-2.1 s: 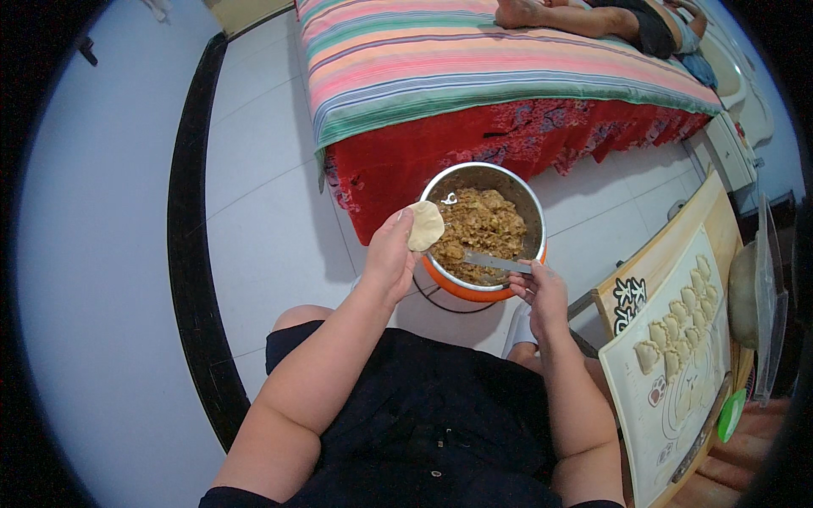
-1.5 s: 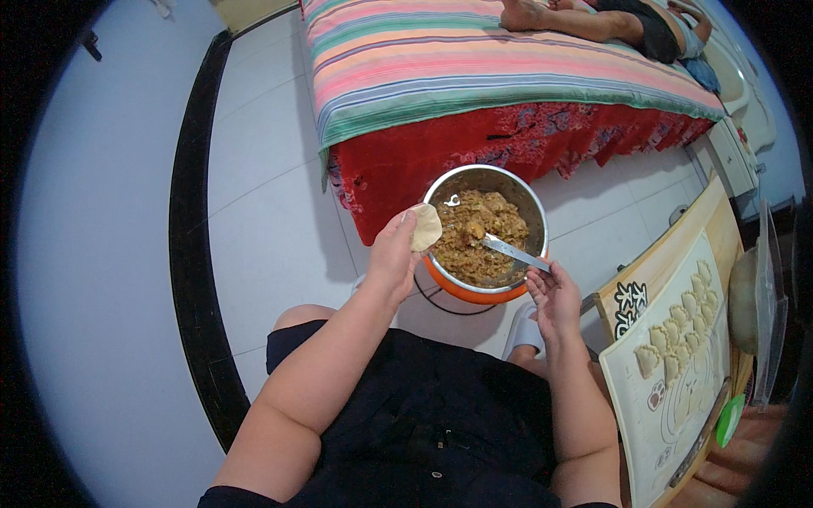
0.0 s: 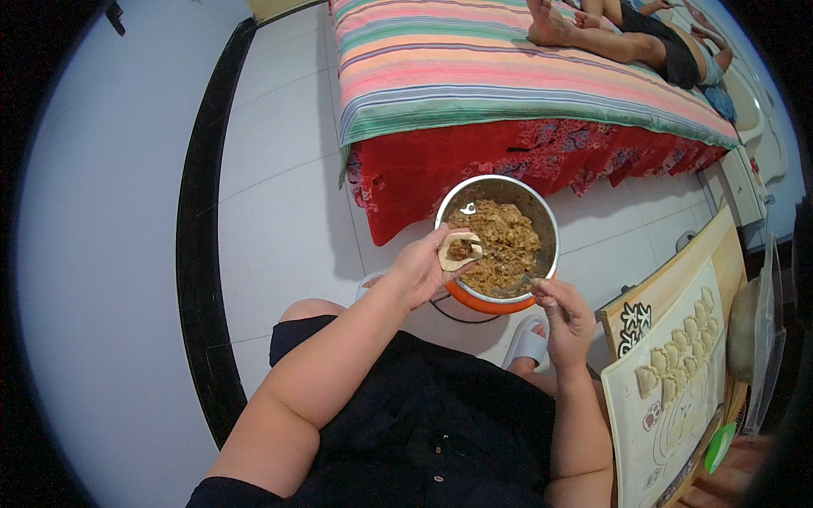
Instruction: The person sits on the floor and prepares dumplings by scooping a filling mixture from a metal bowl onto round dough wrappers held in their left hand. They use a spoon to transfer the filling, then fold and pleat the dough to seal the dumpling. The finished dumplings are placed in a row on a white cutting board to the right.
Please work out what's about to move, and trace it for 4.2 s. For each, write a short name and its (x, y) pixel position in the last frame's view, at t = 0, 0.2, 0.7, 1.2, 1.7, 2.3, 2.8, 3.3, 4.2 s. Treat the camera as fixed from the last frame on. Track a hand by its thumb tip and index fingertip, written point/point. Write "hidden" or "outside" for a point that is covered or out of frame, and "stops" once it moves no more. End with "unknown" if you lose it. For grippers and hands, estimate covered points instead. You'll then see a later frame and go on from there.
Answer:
round dumpling wrapper: (459, 250) (460, 251) (458, 254) (458, 257) (448, 244) (469, 254) (487, 274) stops
flat metal filling spatula: (514, 271) (518, 263) (507, 266) (506, 271) (533, 262) (511, 284) (526, 275) stops
left hand: (442, 225)/(468, 232) (442, 222)/(471, 231) (443, 219)/(477, 236) (445, 223)/(476, 239) (429, 217)/(458, 228) (459, 235)/(479, 237) (479, 255)/(497, 256) (489, 264)/(498, 258) (484, 254)/(495, 257)
right hand: (542, 298)/(541, 285) (562, 288)/(555, 278) (561, 278)/(551, 271) (559, 277)/(550, 270) (563, 273)/(557, 266) (508, 315)/(508, 288) (497, 303)/(496, 288) (494, 300)/(497, 287) (501, 286)/(506, 276)

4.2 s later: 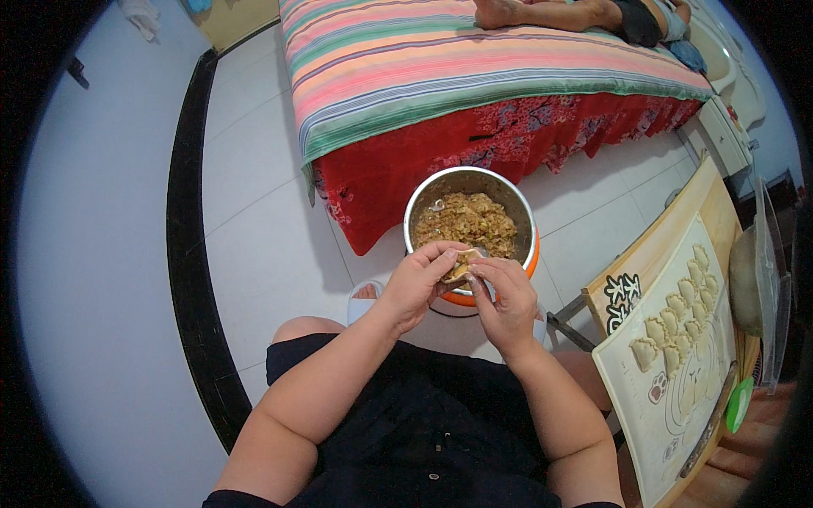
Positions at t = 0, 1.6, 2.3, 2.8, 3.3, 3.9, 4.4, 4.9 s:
round dumpling wrapper: (461, 265) (435, 253) (432, 243) (434, 238) (438, 238) (440, 235) stops
flat metal filling spatula: (481, 266) (481, 266) (490, 246) (456, 275) (458, 277) (461, 272) (464, 268) (474, 281)
left hand: (452, 250)/(465, 250) (419, 230)/(437, 233) (406, 223)/(433, 228) (406, 217)/(434, 220) (413, 219)/(438, 219) (415, 214)/(443, 212) (417, 214)/(450, 214) (418, 212)/(450, 212)
right hand: (473, 279)/(476, 268) (506, 289)/(498, 268) (522, 271)/(523, 252) (505, 297)/(501, 283) (489, 304)/(490, 286) (502, 298)/(500, 285) (494, 299)/(495, 281) (507, 311)/(509, 296)

